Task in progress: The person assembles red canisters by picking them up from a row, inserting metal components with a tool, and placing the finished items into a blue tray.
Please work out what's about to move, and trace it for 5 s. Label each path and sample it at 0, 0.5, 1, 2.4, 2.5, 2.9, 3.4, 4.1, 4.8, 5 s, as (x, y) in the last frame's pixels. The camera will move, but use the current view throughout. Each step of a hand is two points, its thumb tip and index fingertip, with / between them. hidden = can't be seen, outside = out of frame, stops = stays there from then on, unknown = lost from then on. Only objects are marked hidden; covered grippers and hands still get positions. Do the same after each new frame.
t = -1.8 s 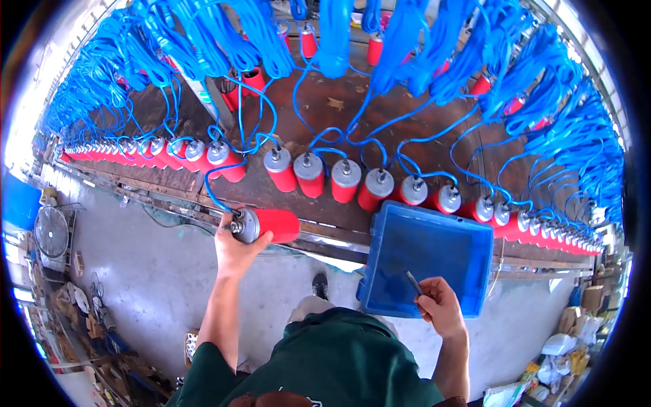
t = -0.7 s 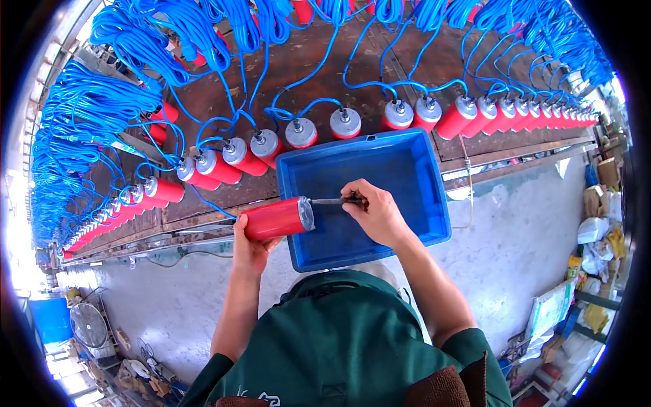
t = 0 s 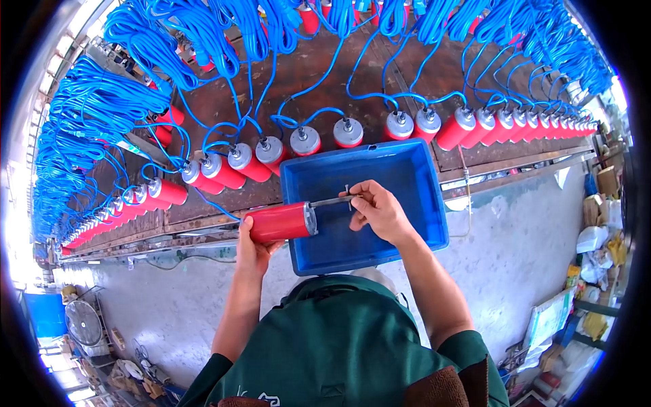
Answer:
metal T-handle valve stem tool: (337, 200) (337, 201) (337, 200) (337, 201) (337, 201) (336, 198) (338, 200) (337, 199) (322, 201) (324, 201)
left hand: (247, 215)/(265, 212) (248, 216)/(264, 212) (250, 216)/(264, 212) (252, 216)/(264, 212) (252, 214)/(265, 212) (251, 214)/(264, 211) (252, 215)/(264, 211) (248, 212)/(260, 209) (240, 215)/(252, 213) (241, 216)/(253, 214)
right hand: (356, 197)/(353, 191) (354, 185)/(359, 210) (358, 181)/(365, 209) (341, 210)/(343, 191) (347, 213)/(344, 193) (349, 211)/(344, 184) (344, 207)/(344, 189) (350, 216)/(346, 190) (460, 169)/(465, 165) (472, 176)/(470, 173)

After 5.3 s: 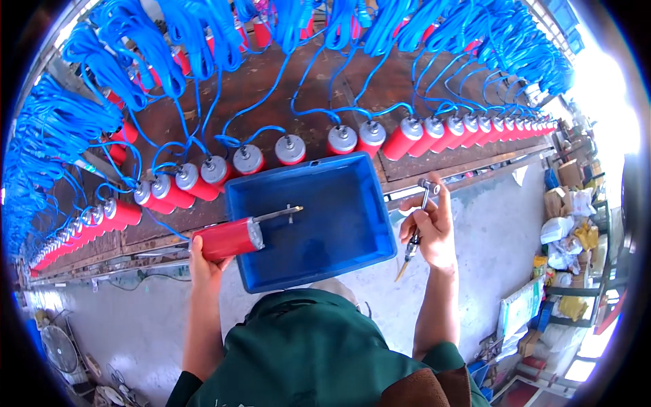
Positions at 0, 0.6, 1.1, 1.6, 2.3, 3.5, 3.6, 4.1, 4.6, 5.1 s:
red canister with blue cable: (227, 240) (229, 239) (229, 238) (229, 238) (274, 222) (286, 225) (286, 226) (280, 223) (287, 222) (297, 214)
metal T-handle valve stem tool: (278, 214) (285, 212) (284, 210) (283, 209) (325, 200) (333, 215) (333, 214) (335, 212) (341, 205) (348, 200)
metal air chuck with hose: (420, 217) (326, 237) (320, 237) (321, 237) (424, 202) (409, 168) (412, 178) stops
left hand: (194, 235)/(205, 230) (199, 234)/(214, 229) (201, 233)/(216, 229) (201, 233)/(215, 230) (273, 221)/(245, 209) (269, 243)/(252, 233) (263, 245)/(246, 231) (179, 196)/(182, 196) (154, 210)/(156, 213) (184, 202)/(187, 200)
right hand: (421, 203)/(423, 183) (318, 198)/(306, 202) (313, 194)/(302, 200) (310, 194)/(301, 198) (417, 200)/(421, 212) (401, 174)/(402, 163) (367, 187)/(367, 175) (285, 240)/(273, 205) (292, 234)/(273, 207) (296, 226)/(278, 201)

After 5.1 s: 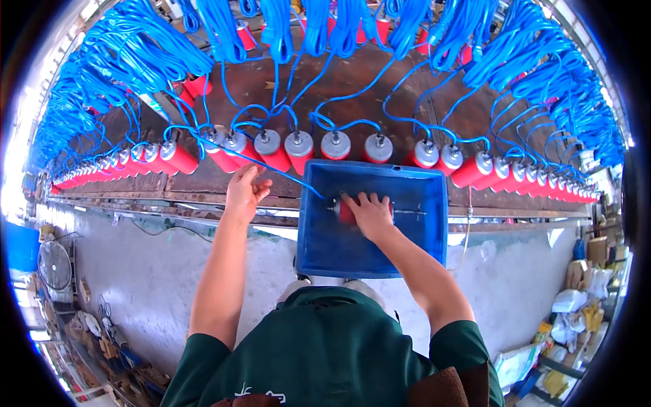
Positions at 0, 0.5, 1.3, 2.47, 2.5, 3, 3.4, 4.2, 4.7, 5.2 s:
red canister with blue cable: (363, 211) (365, 212) (365, 212) (365, 212) (365, 212) (365, 212) (361, 211) (329, 209) (300, 210) (301, 208)
metal T-handle valve stem tool: (409, 212) (407, 216) (407, 216) (407, 216) (407, 216) (407, 216) (404, 216) (381, 218) (351, 214) (353, 209)
left hand: (255, 165)/(257, 164) (291, 212)/(294, 206) (320, 229)/(323, 224) (340, 246)/(343, 240) (341, 247)/(344, 240) (362, 234)/(368, 212) (360, 216)/(373, 198) (315, 226)/(348, 193) (294, 226)/(322, 194) (299, 225)/(326, 190)
right hand: (355, 222)/(346, 193) (400, 226)/(400, 213) (418, 244)/(417, 238) (417, 245)/(417, 240) (418, 245)/(417, 239) (416, 245)/(415, 241) (414, 244)/(413, 240) (400, 229)/(404, 219) (359, 219)/(356, 206) (361, 214)/(362, 197)

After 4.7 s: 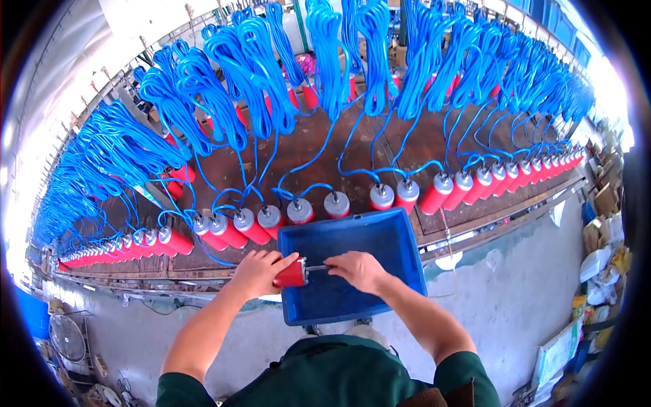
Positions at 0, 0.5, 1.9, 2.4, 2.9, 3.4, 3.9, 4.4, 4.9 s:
red canister with blue cable: (279, 273) (280, 271) (283, 272) (284, 272) (285, 273) (284, 274) (288, 272) (284, 272) (241, 275)
left hand: (279, 288)/(296, 256) (284, 286)/(299, 252) (285, 288)/(302, 255) (286, 288)/(304, 254) (286, 288)/(305, 255) (287, 288)/(303, 255) (287, 288)/(307, 256) (265, 281)/(252, 274) (234, 272)/(228, 267)
right hand: (332, 271)/(328, 260) (335, 266)/(334, 251) (323, 272)/(329, 272) (324, 278)/(328, 273) (321, 277)/(327, 272) (323, 280)/(327, 271) (313, 264)/(324, 257) (306, 279)/(314, 261) (313, 274)/(321, 253)

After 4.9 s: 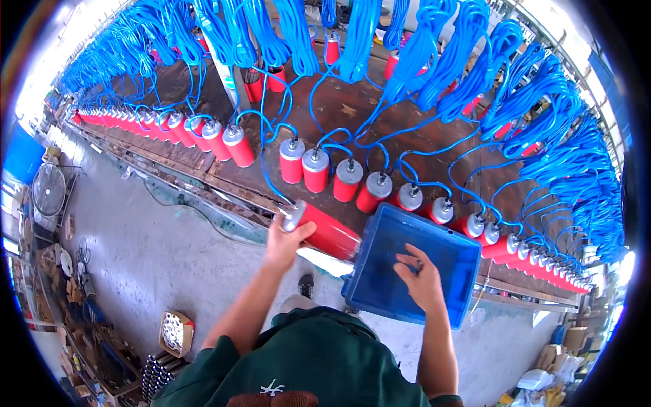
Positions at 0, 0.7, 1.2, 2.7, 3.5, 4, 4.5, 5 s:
red canister with blue cable: (322, 230) (264, 159) (265, 153) stops
red canister with blue cable: (292, 162) (292, 162) (292, 162) (335, 247) (347, 247) stops
metal T-handle valve stem tool: (418, 268) (437, 305) (436, 310) (413, 289) (408, 262) stops
left hand: (313, 222)/(300, 209) (280, 158)/(254, 144) (281, 151)/(256, 138) (313, 231)/(310, 221) (324, 227)/(331, 229) (322, 225)/(331, 230) (327, 227)/(333, 229) (328, 229)/(334, 230)
right hand: (397, 264)/(407, 246) (422, 291)/(428, 288) (424, 297)/(426, 294) (421, 297)/(421, 289) (414, 270)/(415, 261) (425, 263)/(416, 265) (431, 258)/(416, 275) (431, 256)/(419, 274)

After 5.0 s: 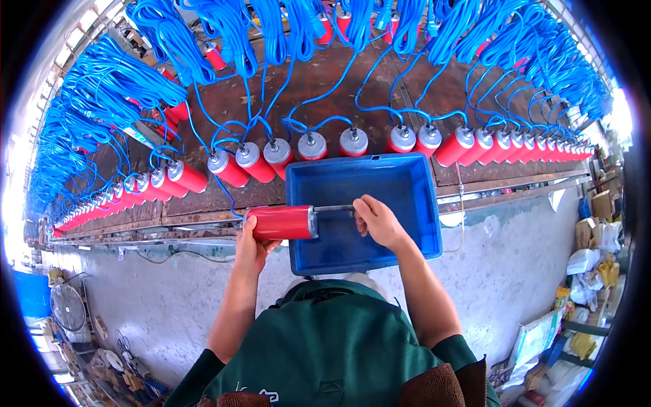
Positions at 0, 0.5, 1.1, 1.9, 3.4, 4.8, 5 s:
metal air chuck with hose: (461, 187) (461, 187) (461, 187) (461, 187) (459, 181) (383, 232) (379, 232)
left hand: (252, 214)/(266, 212) (251, 213)/(265, 212) (252, 215)/(265, 214) (252, 215)/(265, 212) (243, 218)/(253, 214) (252, 216)/(264, 212) (252, 216)/(266, 212)
right hand: (360, 192)/(360, 216) (353, 201)/(355, 217) (346, 214)/(349, 202) (349, 194)/(343, 202) (447, 177)/(451, 174) (377, 192)/(367, 195) (373, 192)/(362, 194)

